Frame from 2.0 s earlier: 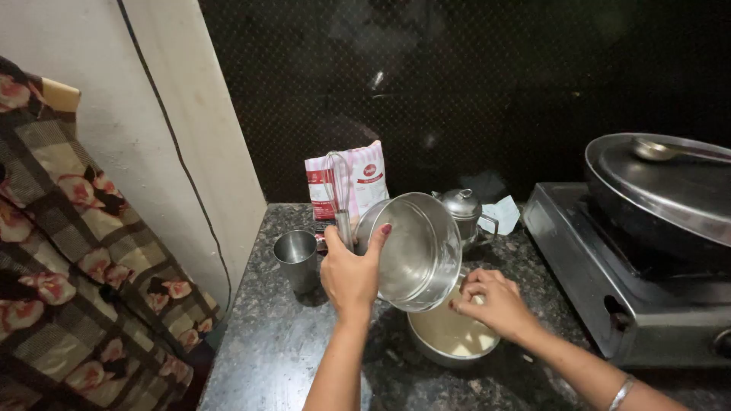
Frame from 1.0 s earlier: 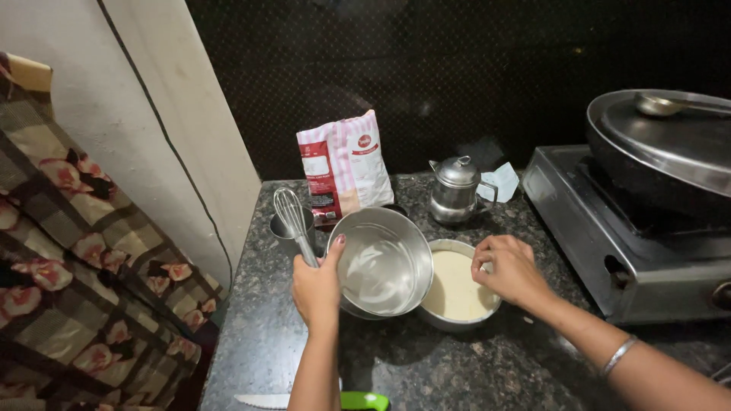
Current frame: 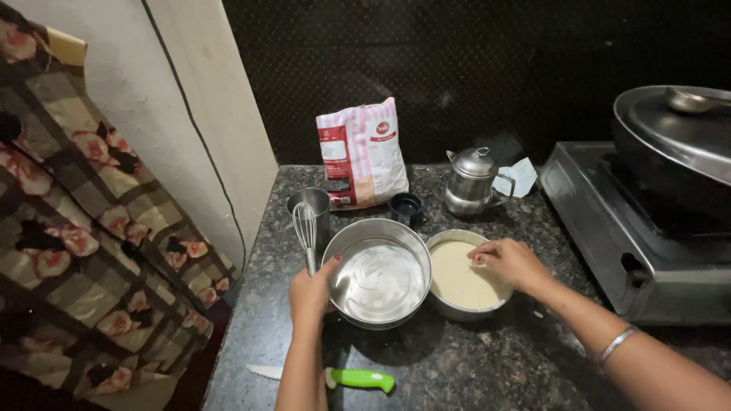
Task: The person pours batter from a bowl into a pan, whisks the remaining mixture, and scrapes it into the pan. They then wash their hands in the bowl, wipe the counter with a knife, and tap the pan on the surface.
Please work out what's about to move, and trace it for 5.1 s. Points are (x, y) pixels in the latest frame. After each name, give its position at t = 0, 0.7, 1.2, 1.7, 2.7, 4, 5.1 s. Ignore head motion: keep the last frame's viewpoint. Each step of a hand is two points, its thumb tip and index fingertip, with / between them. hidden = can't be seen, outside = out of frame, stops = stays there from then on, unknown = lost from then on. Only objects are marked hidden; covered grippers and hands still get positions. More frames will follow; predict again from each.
steel mixing bowl: (377, 273) (364, 283) (358, 299) stops
steel wire whisk: (307, 241) (307, 255) (350, 261) (350, 282) (344, 296) stops
left hand: (336, 259)/(327, 275) (327, 281)/(308, 289) (342, 277)/(332, 272) (327, 279)/(321, 276) (437, 238)/(435, 242) (423, 235)/(422, 227) (320, 233)/(287, 200)
right hand: (476, 261)/(473, 255) (484, 249)/(471, 246) (482, 245)/(480, 242) (482, 246)/(479, 243) (543, 289)/(510, 277) (505, 254)/(491, 241) (370, 257)/(364, 254)

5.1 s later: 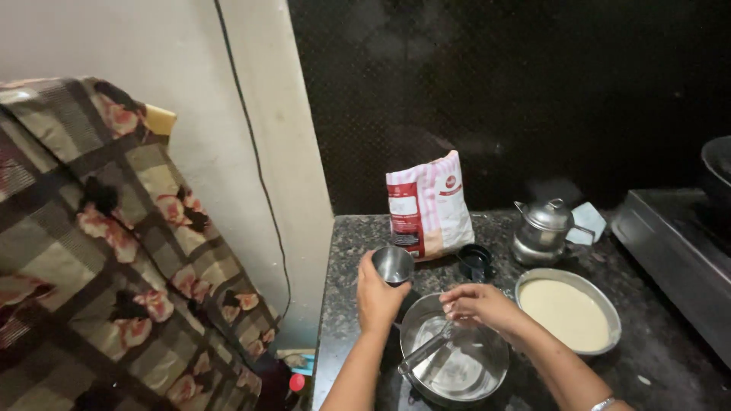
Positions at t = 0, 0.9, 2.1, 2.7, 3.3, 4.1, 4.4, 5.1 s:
steel tumbler: (392, 273) (434, 282) (436, 283) (435, 282) stops
left hand: (407, 282)/(372, 249) (441, 316)/(445, 259) (436, 309)/(448, 259) (437, 311)/(448, 258) (440, 313)/(450, 260) (447, 311)/(454, 263) (441, 310)/(455, 264) (437, 313)/(453, 266)
right hand: (454, 306)/(444, 302) (446, 326)/(439, 314) (441, 321)/(430, 312) (450, 321)/(451, 327) (450, 314)/(444, 303) (443, 324)/(441, 311) (450, 314)/(445, 313) (458, 296)/(442, 289)

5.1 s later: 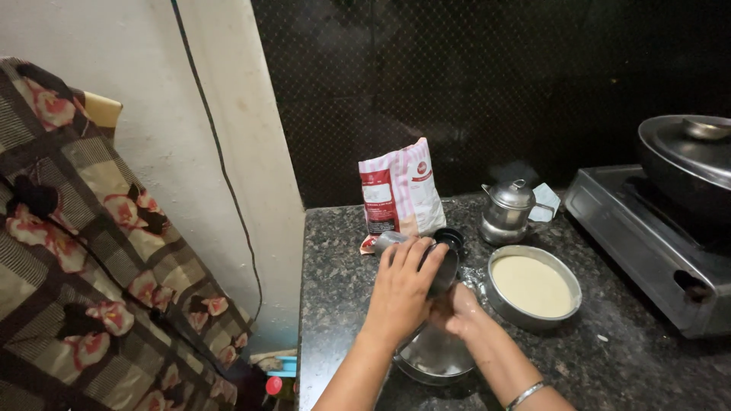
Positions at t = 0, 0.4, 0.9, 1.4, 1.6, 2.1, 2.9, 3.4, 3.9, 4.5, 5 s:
steel tumbler: (419, 260) (408, 257) (366, 265) (368, 262) (368, 269) stops
left hand: (427, 291)/(441, 244) (419, 287)/(433, 245) (382, 276)/(348, 242) (393, 265)/(344, 231) (410, 251)/(413, 249) (438, 267)/(442, 275) (443, 290)/(454, 290) (432, 301)/(435, 306) (443, 296)/(449, 270) (454, 313)/(465, 297) (457, 297)/(461, 290)
right hand: (440, 276)/(425, 270) (428, 282)/(422, 289) (435, 291)/(442, 294) (435, 287)/(446, 290) (435, 278)/(449, 283) (433, 280)/(423, 281) (433, 325)/(415, 273) (425, 311)/(428, 294) (445, 316)/(440, 318) (462, 323)/(453, 317) (459, 313)/(453, 304)

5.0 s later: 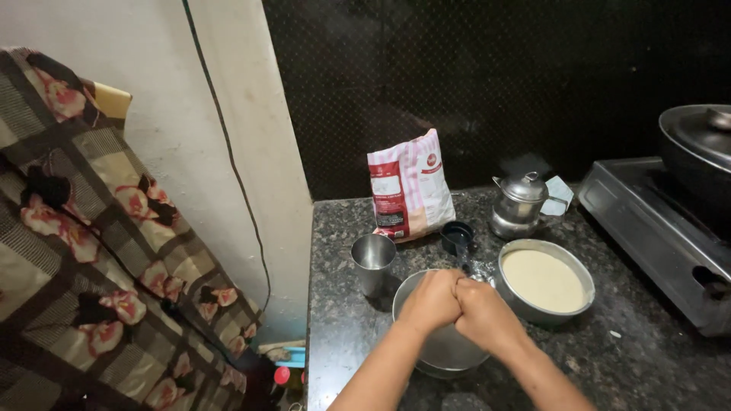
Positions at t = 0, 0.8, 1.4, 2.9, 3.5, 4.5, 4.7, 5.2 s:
steel tumbler: (373, 264) (373, 264) (373, 264) (378, 256) (419, 248) (411, 240) (383, 248) (360, 253)
left hand: (462, 293)/(466, 286) (449, 276)/(451, 276) (455, 301)/(461, 301) (381, 263)/(402, 283) (418, 266)/(416, 283) (410, 259)/(409, 274) (377, 258)/(379, 275) (360, 256)/(383, 277)
right hand: (465, 309)/(459, 300) (453, 305)/(444, 272) (440, 314)/(439, 284) (443, 289)/(428, 294) (446, 288)/(428, 288) (435, 292)/(434, 294) (439, 293)/(444, 296) (448, 288)/(454, 290)

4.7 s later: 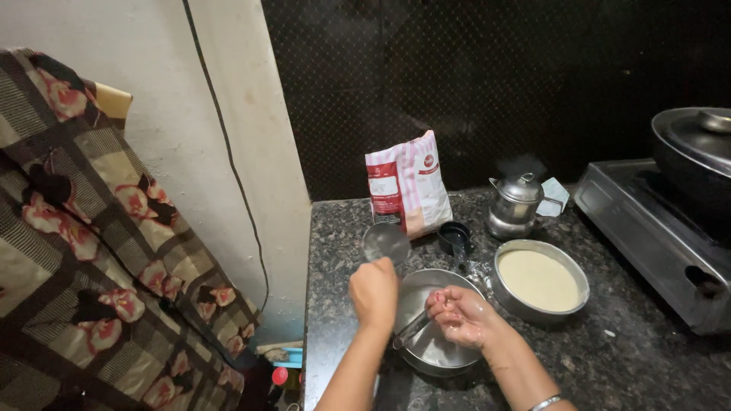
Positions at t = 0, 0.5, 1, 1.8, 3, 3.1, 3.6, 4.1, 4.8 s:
steel tumbler: (385, 249) (362, 255) stops
left hand: (380, 259)/(381, 276) (362, 257)/(384, 278) (414, 266)/(429, 273) (455, 278)/(473, 278) (441, 291)/(447, 282) (448, 284)/(452, 269) (444, 296)/(434, 262) (442, 305)/(434, 272) (441, 282)/(449, 268)
right hand: (441, 294)/(446, 297) (450, 289)/(456, 291) (450, 269)/(447, 270) (453, 271)/(441, 268) (431, 294)/(432, 289) (443, 282)/(440, 276) (448, 302)/(445, 269) (473, 321)/(464, 280) (470, 275)/(480, 274)

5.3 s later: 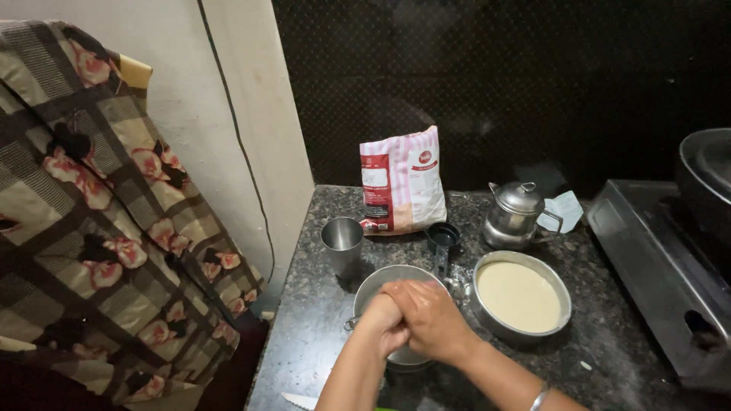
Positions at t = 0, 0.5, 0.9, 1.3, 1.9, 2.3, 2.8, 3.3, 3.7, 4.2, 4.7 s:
left hand: (420, 284)/(431, 281) (420, 298)/(421, 298) (418, 296)/(427, 289) (420, 290)/(416, 268) (417, 299)/(410, 270) (420, 298)/(413, 275) (456, 282)/(453, 260) (470, 251)/(464, 228) (467, 249)/(461, 227) (453, 228)/(447, 224) (460, 252)/(440, 248)
right hand: (396, 322)/(386, 290) (411, 319)/(408, 290) (412, 296)/(419, 292) (421, 292)/(422, 273) (421, 303)/(417, 262) (429, 292)/(444, 260) (474, 273)/(465, 247) (511, 297)/(493, 240) (531, 281)/(514, 232) (528, 227)/(542, 220) (527, 215)/(528, 186)

